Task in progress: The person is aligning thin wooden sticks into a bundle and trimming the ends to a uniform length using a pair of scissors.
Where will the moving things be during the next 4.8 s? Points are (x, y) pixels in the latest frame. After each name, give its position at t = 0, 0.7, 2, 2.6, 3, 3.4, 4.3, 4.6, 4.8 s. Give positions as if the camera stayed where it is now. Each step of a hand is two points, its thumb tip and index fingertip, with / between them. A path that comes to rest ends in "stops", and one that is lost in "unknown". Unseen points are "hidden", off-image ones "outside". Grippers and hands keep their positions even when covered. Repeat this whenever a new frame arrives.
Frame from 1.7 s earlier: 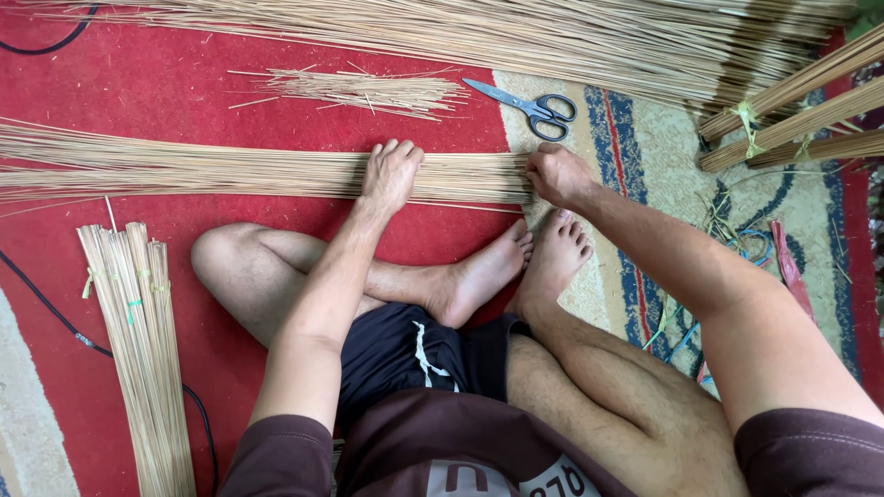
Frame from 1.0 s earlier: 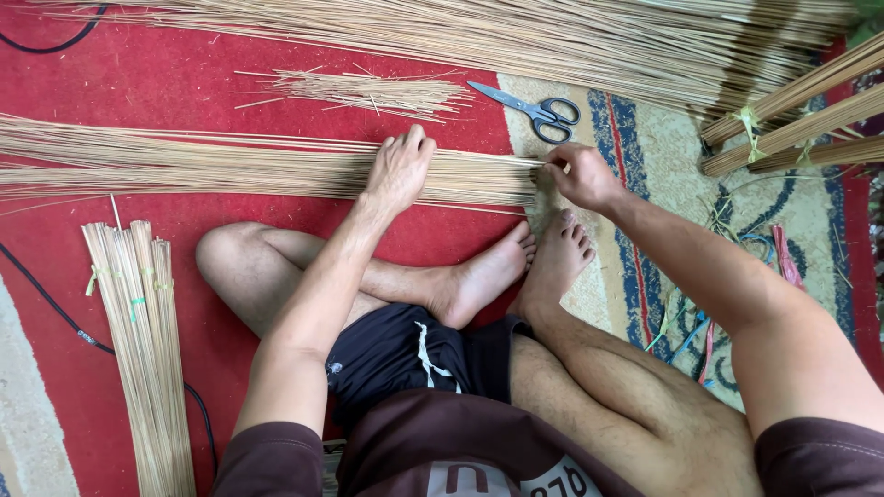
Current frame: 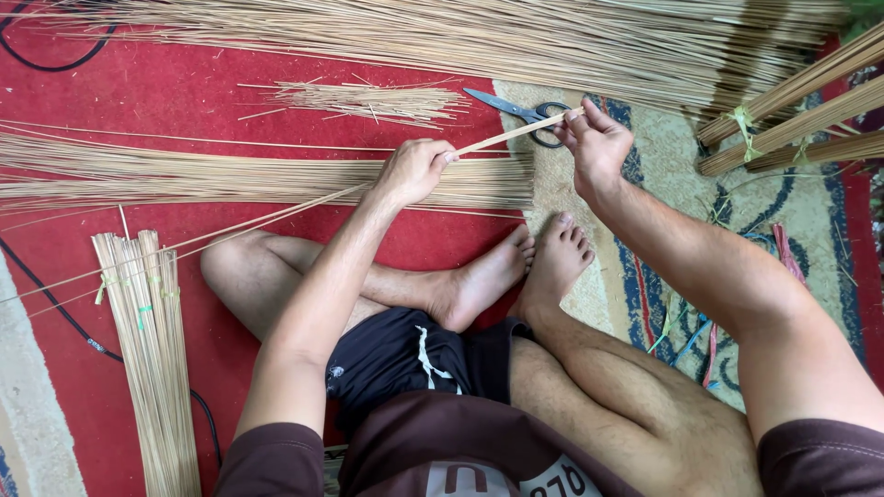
small bunch of a few long thin sticks: (287, 211) (302, 174) (403, 167) (397, 157) (448, 179) (469, 182) (534, 227) (542, 221) (538, 214)
left hand: (446, 161)/(455, 162) (465, 174)/(467, 179) (431, 174)/(432, 174) (429, 168)/(427, 170) (466, 184)/(462, 188) (423, 167)/(421, 171) (444, 178)/(438, 181) (420, 149)/(404, 122) (383, 136)/(365, 120)
right hand: (573, 114)/(586, 101) (500, 177)/(498, 175) (535, 188)/(537, 192) (523, 191)/(525, 198) (494, 196)/(501, 207) (518, 197)/(520, 210) (482, 200)/(483, 214) (489, 188)/(484, 200) (497, 187)/(489, 198)

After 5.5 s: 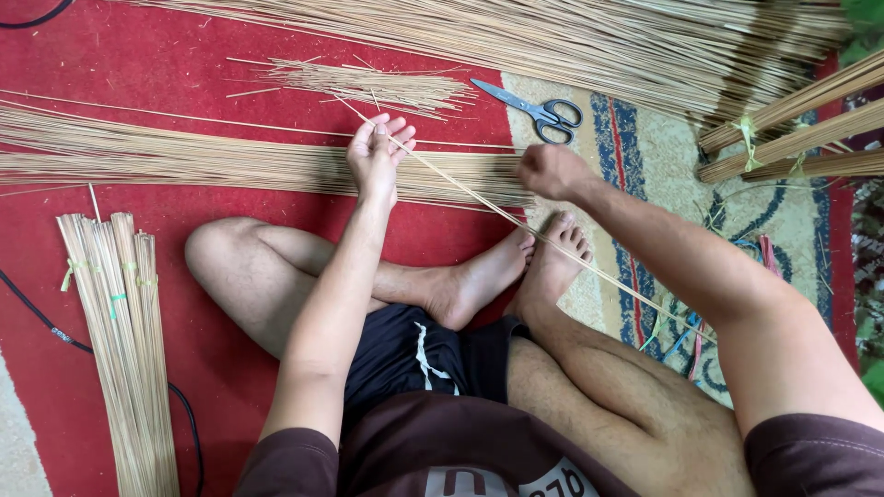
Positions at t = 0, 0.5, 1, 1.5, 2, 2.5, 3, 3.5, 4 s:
black-handled scissors: (535, 110) (539, 113) (472, 138) (458, 136) (456, 140) (489, 118) (530, 115) stops
small bunch of a few long thin sticks: (532, 231) (530, 245) (540, 253) (540, 256) (540, 257) (539, 252) (551, 227) (505, 185) (502, 192)
left hand: (376, 126)/(382, 116) (404, 143)/(410, 129) (408, 143)/(417, 129) (414, 146)/(423, 134) (418, 152)/(428, 142) (409, 149)/(417, 139) (399, 129)/(404, 121) (335, 112)/(330, 104) (459, 176)/(460, 173)
right hand: (516, 172)/(522, 170) (557, 144)/(572, 126) (489, 171)/(519, 159) (470, 164)/(500, 151) (464, 167)/(497, 156) (499, 148)/(522, 142) (530, 136)/(537, 129) (491, 171)/(491, 191) (479, 179)/(483, 200)

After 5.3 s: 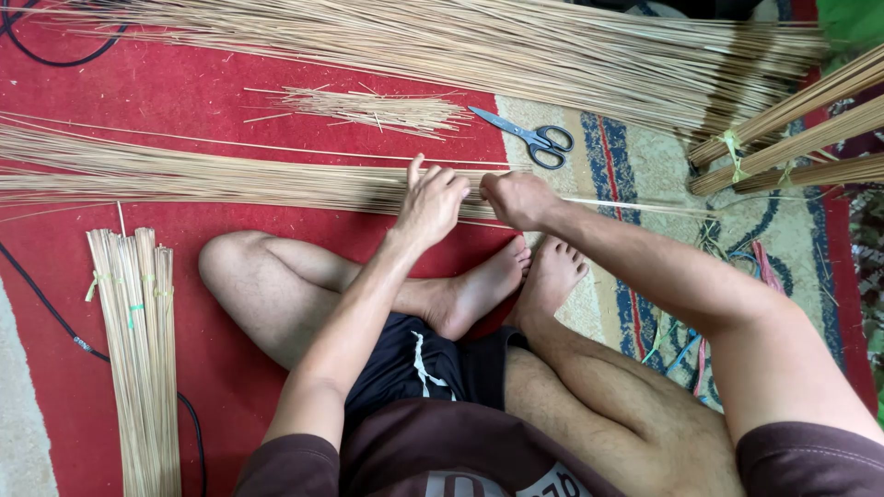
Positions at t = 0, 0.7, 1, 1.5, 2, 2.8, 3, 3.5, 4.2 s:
small bunch of a few long thin sticks: (477, 191) (336, 186) (288, 181) (282, 170) hidden hidden hidden hidden hidden
left hand: (458, 192)/(459, 188) (458, 197)/(457, 191) (432, 189)/(433, 189) (420, 179)/(422, 182) (421, 181)/(422, 184) (429, 227)/(413, 159) (421, 227)/(414, 162) (421, 219)/(417, 171) (419, 221)/(416, 172)
right hand: (487, 194)/(493, 197) (495, 197)/(501, 199) (508, 189)/(512, 194) (537, 176)/(533, 170) (533, 187)/(536, 181) (509, 235)/(515, 169) (523, 236)/(515, 170) (526, 225)/(517, 176) (521, 225)/(519, 171)

